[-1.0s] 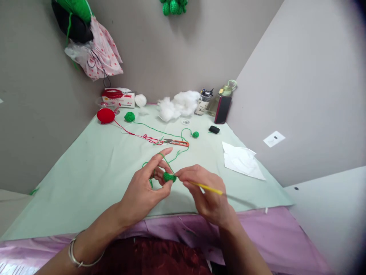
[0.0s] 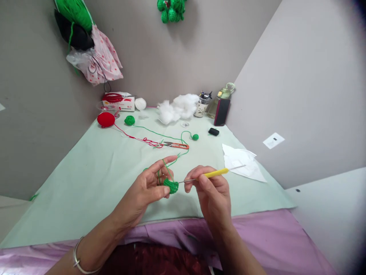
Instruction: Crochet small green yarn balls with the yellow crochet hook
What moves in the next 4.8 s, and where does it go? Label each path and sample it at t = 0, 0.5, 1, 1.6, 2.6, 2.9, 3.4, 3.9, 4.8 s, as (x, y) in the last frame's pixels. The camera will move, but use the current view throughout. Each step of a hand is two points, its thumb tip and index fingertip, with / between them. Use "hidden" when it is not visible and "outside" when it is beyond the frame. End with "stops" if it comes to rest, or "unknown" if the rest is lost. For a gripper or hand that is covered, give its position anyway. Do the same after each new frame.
yellow crochet hook: (214, 173) (213, 176) (211, 181) (219, 185) (217, 179) (213, 185) (213, 179) (190, 228) (205, 208)
left hand: (173, 186)/(176, 157) (173, 183)/(173, 155) (174, 181)/(169, 150) (174, 184)/(171, 153) (169, 188)/(174, 150) (167, 187)/(173, 151) (168, 186)/(170, 150) (174, 187)/(170, 156) (176, 182)/(179, 162)
right hand: (199, 175)/(193, 180) (199, 176)/(190, 176) (194, 177)/(185, 178) (199, 183)/(191, 185) (193, 180)/(185, 183) (187, 187)/(178, 188) (190, 180)/(181, 181) (177, 193)/(166, 190) (182, 187)/(176, 183)

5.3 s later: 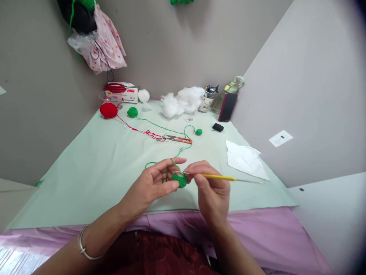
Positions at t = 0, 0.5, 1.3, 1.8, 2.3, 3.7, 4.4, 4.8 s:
yellow crochet hook: (217, 177) (215, 178) (222, 168) (222, 186) hidden (213, 185) (207, 178) (195, 213)
left hand: (180, 181)/(185, 160) (185, 185)/(182, 159) (177, 187)/(185, 162) (173, 183)/(183, 165) (181, 183)/(181, 158) (179, 183)/(179, 155) (177, 184)/(178, 152) (179, 178)/(176, 152)
right hand: (197, 173)/(189, 174) (193, 170)/(189, 170) (203, 173)/(194, 176) (193, 182)/(183, 184) unknown

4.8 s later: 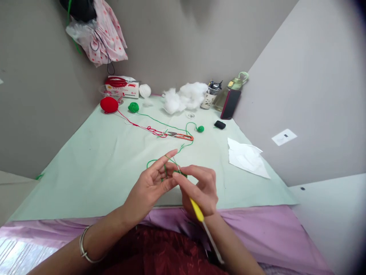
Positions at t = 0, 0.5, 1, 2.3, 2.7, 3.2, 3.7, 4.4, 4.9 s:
yellow crochet hook: (197, 209) (222, 167) (215, 175) (215, 195) (218, 165) (204, 201) (214, 166) (197, 175) (195, 165)
small green crochet piece: (181, 175) (174, 177) (177, 177) (178, 177) (174, 177) (176, 175) (170, 177) (169, 172) (168, 172)
left hand: (180, 174)/(178, 148) (174, 174)/(183, 156) (182, 184)/(184, 157) (182, 177)/(183, 157) (179, 181)/(183, 159) (179, 174)/(181, 156) (170, 175)/(181, 162) (174, 174)/(177, 157) (175, 178)/(178, 156)
right hand: (181, 178)/(172, 175) (204, 166)/(198, 168) (191, 171)/(185, 171) (188, 180)/(181, 177) (202, 165)/(196, 169) (183, 177)/(175, 172) (200, 164)/(193, 168) (173, 171)/(169, 164) (170, 166)/(171, 169)

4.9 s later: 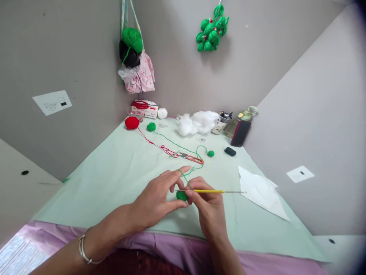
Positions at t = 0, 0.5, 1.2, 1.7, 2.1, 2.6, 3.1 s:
yellow crochet hook: (209, 192) (210, 196) (208, 189) (204, 193) (204, 188) (201, 192) (219, 205)
small green crochet piece: (182, 196) (184, 210) (183, 196) (179, 187) (182, 194) (176, 191) (186, 201)
left hand: (188, 202)/(192, 180) (185, 194)/(193, 206) (192, 199)/(191, 179) (185, 190)/(189, 178) (184, 193)/(189, 179) (184, 197)/(190, 184) (190, 198)/(192, 175)
right hand: (185, 189)/(185, 192) (187, 201)/(187, 201) (193, 189)/(189, 194) (183, 186)/(183, 194) (189, 185)/(188, 193) (182, 187)/(183, 195) (202, 190)/(186, 186)

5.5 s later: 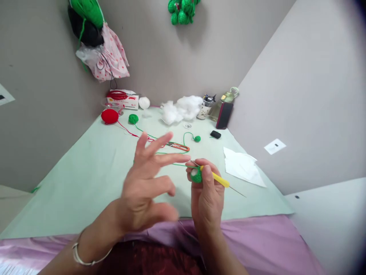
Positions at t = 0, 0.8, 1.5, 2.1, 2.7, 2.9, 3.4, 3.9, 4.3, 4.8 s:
yellow crochet hook: (218, 179) (207, 186) (214, 189) (222, 191) (225, 172) (227, 175) (204, 219) (228, 198) (224, 175) (223, 207)
small green crochet piece: (197, 176) (181, 178) (182, 179) (184, 181) (182, 184) (180, 183) (180, 178) (185, 182) (180, 186) (187, 187)
left hand: (194, 198)/(173, 200) (181, 183)/(176, 163) (185, 184)/(180, 151) (190, 186)/(186, 155) (186, 191)/(190, 165) (182, 189)/(188, 176) (187, 179)/(186, 163) (191, 183)/(189, 158) (187, 191)/(189, 163) (191, 186)/(192, 166)
right hand: (205, 162)/(198, 162) (191, 170)/(181, 165) (193, 178)/(190, 173) (204, 181)/(200, 179) (211, 175)/(203, 177) (209, 177)/(199, 179) (190, 188)/(178, 184) (200, 187)/(194, 184) (211, 177)/(204, 180) (197, 187)/(191, 181)

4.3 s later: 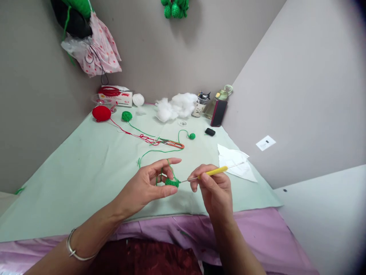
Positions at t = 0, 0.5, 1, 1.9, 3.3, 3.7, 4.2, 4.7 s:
yellow crochet hook: (215, 171) (213, 203) (215, 179) (214, 180) (213, 194) (210, 175) (205, 174) (206, 175)
small green crochet piece: (172, 183) (179, 184) (178, 184) (173, 188) (178, 186) (175, 189) (171, 190) (169, 192)
left hand: (179, 188)/(182, 160) (183, 183)/(185, 163) (183, 188)/(185, 163) (183, 196)/(184, 170) (178, 183)/(180, 165) (176, 187)/(180, 170) (181, 197)/(182, 171) (179, 200)/(182, 185)
right hand: (202, 173)/(196, 177) (189, 183)/(183, 178) (197, 177)/(190, 179) (191, 184)/(182, 188) (190, 183)/(183, 179) (196, 176)/(188, 179) (190, 178)/(184, 181) (189, 181)/(182, 186)

